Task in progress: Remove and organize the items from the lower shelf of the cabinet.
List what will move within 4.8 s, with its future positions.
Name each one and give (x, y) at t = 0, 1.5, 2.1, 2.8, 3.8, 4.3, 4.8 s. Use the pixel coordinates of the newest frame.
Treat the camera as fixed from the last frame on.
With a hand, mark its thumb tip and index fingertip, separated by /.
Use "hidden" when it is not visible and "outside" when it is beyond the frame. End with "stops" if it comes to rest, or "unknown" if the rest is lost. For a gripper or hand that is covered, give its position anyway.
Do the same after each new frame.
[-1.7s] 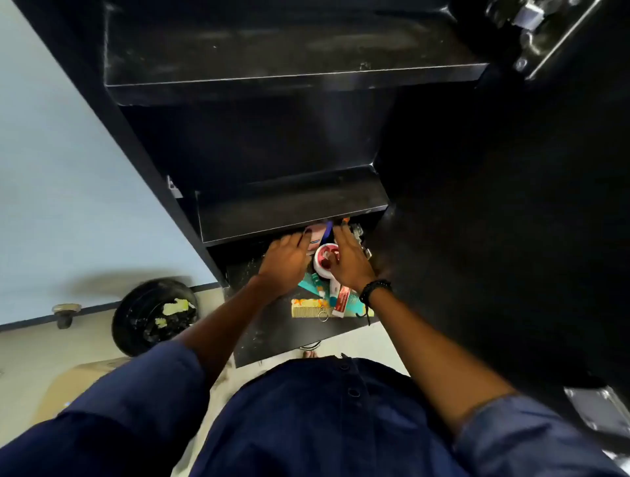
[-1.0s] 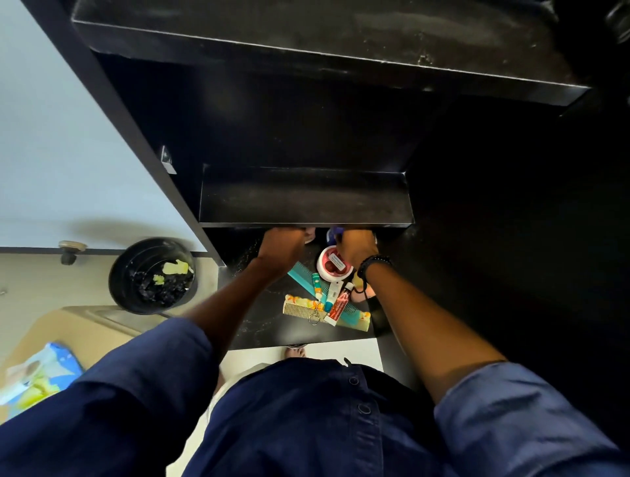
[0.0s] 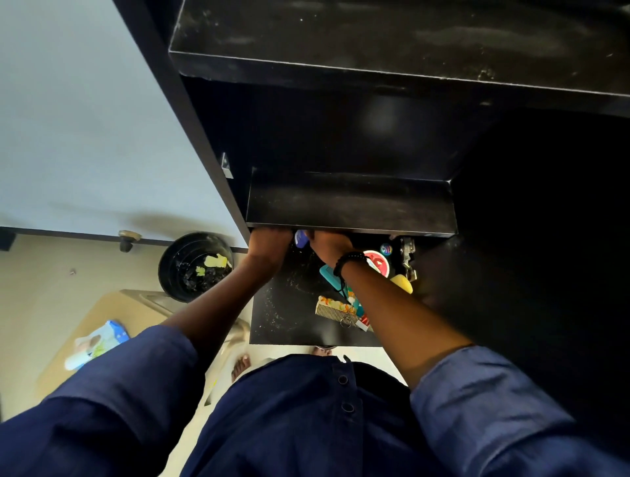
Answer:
round white jar with red lid: (375, 264) (362, 263) (279, 260) stops
small green and orange tube: (351, 289) (351, 289) (351, 289) (351, 289) (310, 289) (296, 298) (283, 301)
white tube with teal cap: (365, 296) (365, 296) (365, 296) (365, 296) (365, 296) (368, 294) (330, 281)
left hand: (283, 240)/(282, 237) (298, 304)/(298, 264) (268, 303)/(265, 271) (266, 315)/(265, 280) (316, 306)/(306, 281) (299, 304)/(296, 312) (278, 302)/(278, 306)
right hand: (308, 233)/(309, 232) (357, 283)/(365, 245) (274, 278)/(283, 239) (295, 274)/(311, 255) (316, 283)/(316, 276) (363, 301)/(372, 296) (325, 294)/(334, 283)

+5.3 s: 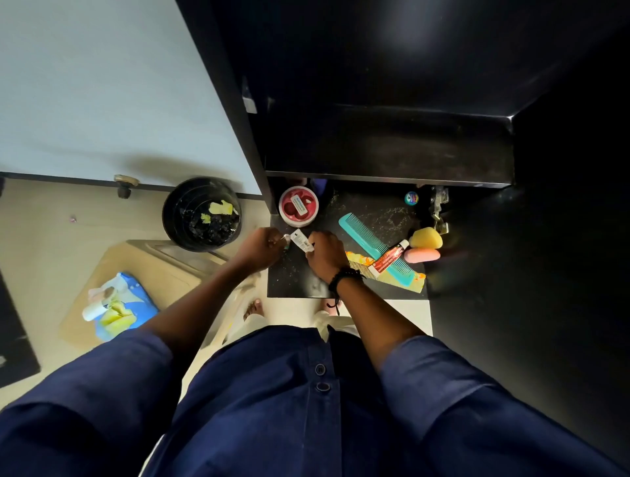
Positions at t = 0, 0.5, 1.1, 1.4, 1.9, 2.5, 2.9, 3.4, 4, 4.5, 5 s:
red ointment tube: (389, 258) (389, 258) (391, 252) (375, 242) (322, 219) stops
teal comb: (376, 249) (376, 249) (376, 249) (376, 249) (376, 249) (366, 243) (370, 246) (368, 265) (328, 272) (284, 269) (283, 263)
yellow patterned comb: (379, 272) (379, 272) (379, 272) (379, 272) (379, 272) (379, 272) (379, 272) (379, 272) (336, 268) (287, 259) (285, 253)
left hand: (287, 239)/(284, 243) (275, 232)/(271, 228) (280, 233)/(276, 224) (282, 240)/(279, 224) (281, 248)/(276, 227) (315, 270)/(316, 256) (325, 282)/(324, 269) (334, 281)/(332, 270) (311, 260)/(309, 258) (274, 256)/(272, 253) (277, 257)/(272, 258)
right hand: (310, 252)/(311, 244) (327, 244)/(332, 232) (380, 260)/(397, 253) (366, 254)/(372, 257) (323, 227)/(319, 232) (373, 273)/(379, 251) (382, 269)/(384, 248) (384, 285)/(383, 259) (347, 281)/(346, 270) (314, 285)/(315, 275) (314, 289)/(314, 267)

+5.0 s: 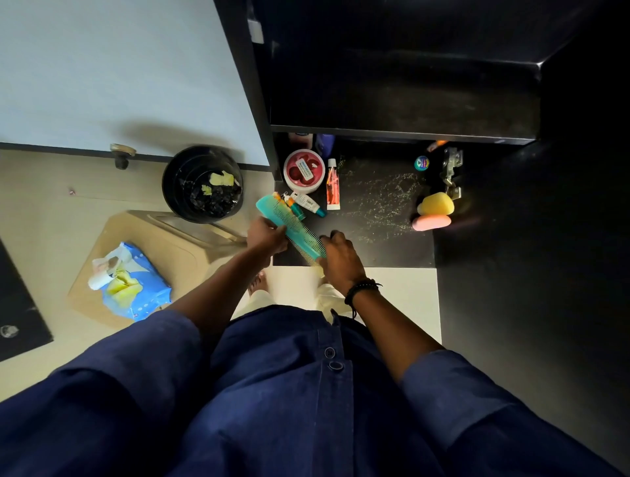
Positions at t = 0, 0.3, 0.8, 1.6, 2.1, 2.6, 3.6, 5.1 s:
yellow patterned comb: (293, 218) (298, 224) hidden hidden (310, 256) stops
yellow makeup sponge: (436, 205) (436, 205) (436, 205) (442, 207) (364, 205) (327, 214) hidden hidden
pink makeup sponge: (431, 222) (431, 222) (431, 222) (435, 220) (367, 220) (336, 227) stops
slim orange-capped tube: (436, 145) (436, 145) (436, 145) (436, 145) (436, 145) (436, 145) hidden (380, 150)
left hand: (284, 225)/(279, 226) (288, 227)/(281, 224) (367, 224)/(371, 208) (437, 217)/(438, 204) (353, 219)/(352, 219) (320, 222)/(320, 214) (364, 203)/(369, 169) (341, 205)/(338, 188)
right hand: (322, 257)/(322, 236) (324, 244)/(332, 236) (399, 226)/(415, 237) (421, 224)/(441, 217) (364, 225)/(369, 212) (333, 231)/(335, 221) (413, 171)/(430, 149) (387, 151)/(387, 146)

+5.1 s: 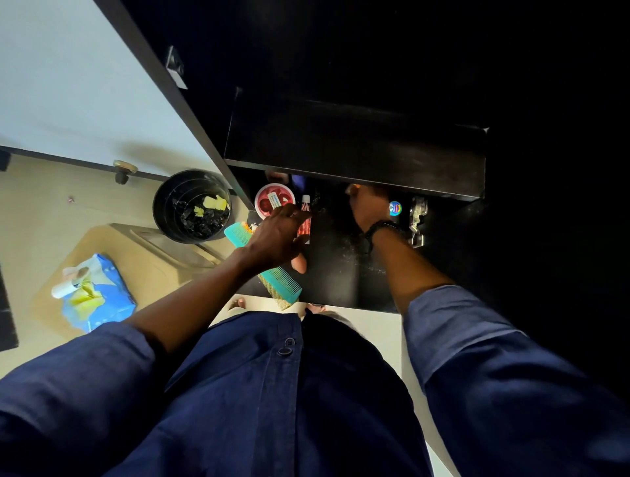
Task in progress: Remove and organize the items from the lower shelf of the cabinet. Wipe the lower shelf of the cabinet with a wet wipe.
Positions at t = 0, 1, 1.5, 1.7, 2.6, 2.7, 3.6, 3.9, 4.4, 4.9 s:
slim orange-capped tube: (350, 190) (324, 181) (309, 177) stops
small blue balm jar: (395, 208) (395, 208) (361, 210) (348, 210) (276, 202) (268, 196) (276, 202) stops
white and yellow wet wipe: hidden hidden hidden hidden hidden hidden (89, 297) (89, 297) (85, 299) (69, 299)
left hand: (303, 238)/(304, 222) (294, 226)/(290, 200) (292, 230)/(290, 205) (286, 231)/(283, 206) (245, 244)/(242, 223) (234, 245)/(230, 225) (72, 329)/(74, 314) (69, 328)/(78, 313) (66, 327)/(77, 313) (47, 313)/(53, 309)
right hand: (355, 192)/(357, 187) (331, 193)/(337, 192) (386, 221)/(384, 214) (343, 217)/(351, 205) (257, 207)/(267, 200) (242, 215)/(254, 220) (122, 314)/(119, 287) (129, 319)/(130, 290) (115, 320)/(120, 291) (120, 316)/(128, 286)

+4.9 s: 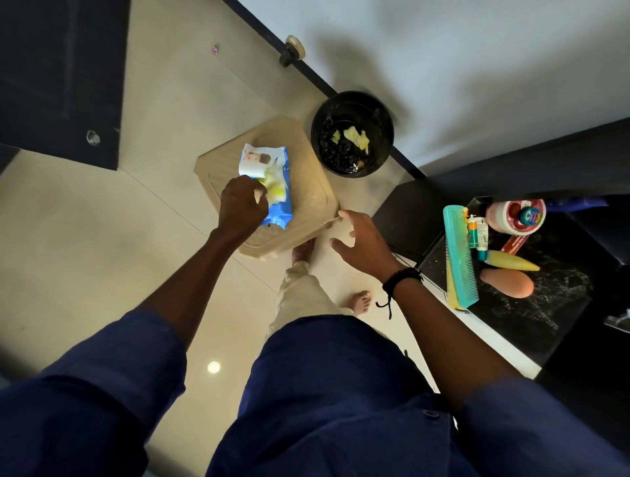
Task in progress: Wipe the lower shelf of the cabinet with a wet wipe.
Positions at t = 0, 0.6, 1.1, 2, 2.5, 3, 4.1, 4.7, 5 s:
white and yellow wet wipe: (270, 188) (405, 246) (497, 286) (546, 315) (550, 322) (553, 317) (542, 300) (549, 267) (579, 293)
left hand: (259, 195)/(261, 193) (407, 233)/(413, 233) (513, 312)/(511, 283) (555, 324)/(539, 313) (589, 332)/(595, 329) (585, 335)/(574, 312) outside (609, 283)/outside (618, 280)/outside
right hand: (332, 240)/(341, 212) (411, 257)/(415, 239) (519, 302)/(514, 293) (586, 342)/(564, 321) (576, 340)/(571, 328) (583, 338)/(579, 322) (527, 308)/(541, 296) (519, 287)/(539, 268) (554, 298)/(583, 285)

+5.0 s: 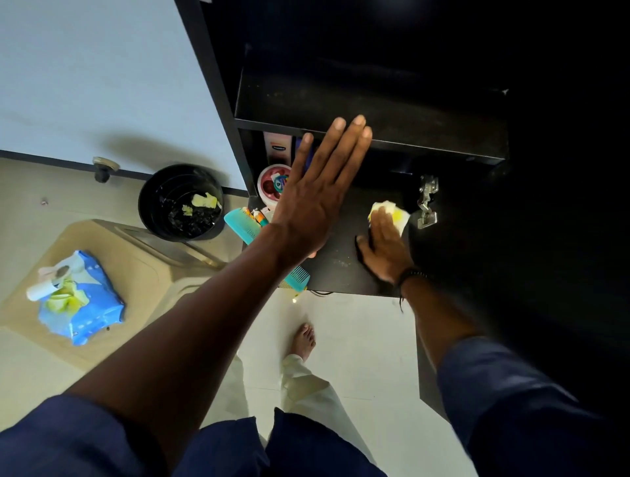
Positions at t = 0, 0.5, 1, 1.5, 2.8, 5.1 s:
white and yellow wet wipe: (389, 217) (356, 257) (347, 264) (346, 238) (355, 209) (342, 242)
right hand: (361, 235)/(379, 210) (342, 284)/(349, 262) (332, 282)/(338, 257) (329, 260)/(334, 240) (342, 228)/(340, 214) (335, 278)/(338, 251)

